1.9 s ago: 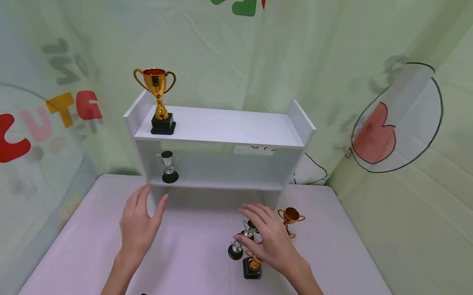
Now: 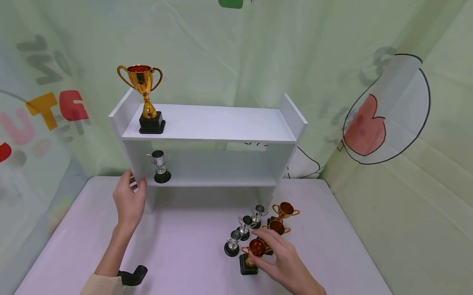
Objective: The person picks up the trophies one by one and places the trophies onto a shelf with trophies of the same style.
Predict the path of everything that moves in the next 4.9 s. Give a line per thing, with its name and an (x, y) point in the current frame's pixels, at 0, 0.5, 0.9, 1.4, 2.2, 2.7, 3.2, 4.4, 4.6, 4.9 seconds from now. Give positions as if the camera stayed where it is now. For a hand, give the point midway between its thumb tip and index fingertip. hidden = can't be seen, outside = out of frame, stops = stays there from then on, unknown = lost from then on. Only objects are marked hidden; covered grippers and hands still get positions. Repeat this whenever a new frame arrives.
gold trophy with black base: (252, 257) (252, 257) (252, 257) (253, 257) (255, 261) (251, 261) (245, 256) (230, 225) (230, 217) (228, 206)
right hand: (260, 245) (264, 247) (265, 246) (263, 247) (264, 251) (260, 248) (255, 244) (241, 215) (241, 207) (241, 194)

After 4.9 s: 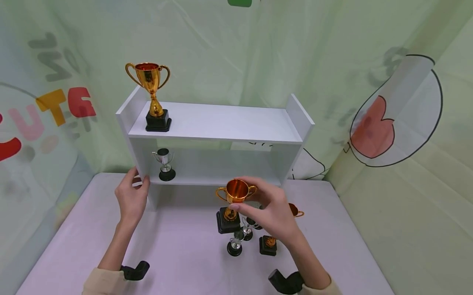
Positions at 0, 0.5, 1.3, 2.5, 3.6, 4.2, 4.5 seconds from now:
gold trophy with black base: (233, 206) (230, 182) (220, 146) (201, 103) (195, 99) stops
right hand: (245, 194) (242, 168) (231, 129) (209, 82) (205, 82) (221, 92) (227, 97)

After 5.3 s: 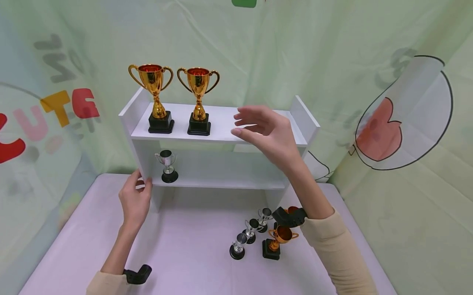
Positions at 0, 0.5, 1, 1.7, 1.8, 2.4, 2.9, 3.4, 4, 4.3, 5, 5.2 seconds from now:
right hand: (248, 122) (256, 145) (260, 169) (271, 195) (273, 199) (275, 213) (281, 219) (283, 224) (287, 228) (289, 229) (292, 230) (295, 230)

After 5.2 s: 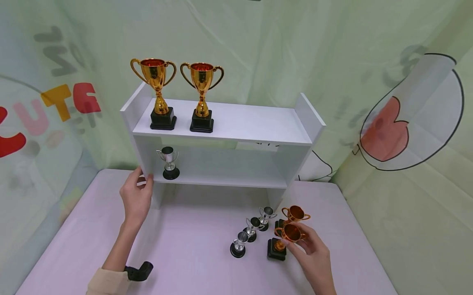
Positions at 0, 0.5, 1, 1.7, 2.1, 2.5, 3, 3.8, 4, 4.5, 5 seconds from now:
gold trophy with black base: (284, 242) (288, 240) (287, 235) (280, 227) (276, 215) (274, 203) (271, 189) (265, 166) (264, 161) (262, 142) (256, 124)
right hand: (298, 230) (303, 229) (302, 224) (295, 216) (292, 202) (289, 191) (286, 175) (280, 148) (279, 142) (276, 121) (269, 101)

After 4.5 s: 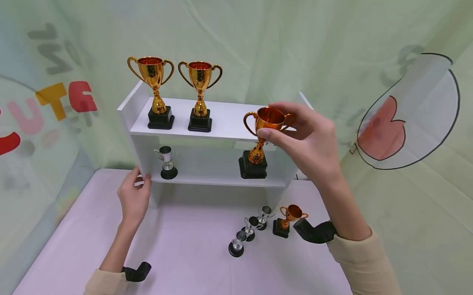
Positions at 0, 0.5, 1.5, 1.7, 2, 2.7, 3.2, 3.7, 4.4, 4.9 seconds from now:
gold trophy with black base: (261, 142) (255, 123) (243, 102) stops
right hand: (275, 121) (268, 100) (254, 76) (253, 76) (253, 76) (272, 89) (282, 112) (287, 133) (295, 176) (301, 190)

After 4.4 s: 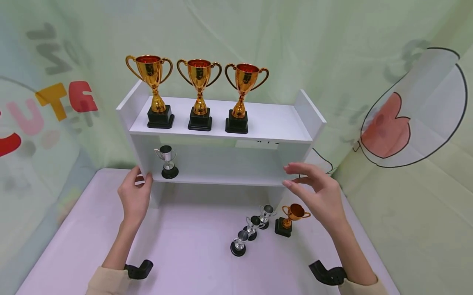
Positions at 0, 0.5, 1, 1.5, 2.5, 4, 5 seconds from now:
right hand: (297, 175) (303, 189) (303, 200) (302, 205) (303, 211) (308, 212) (312, 208)

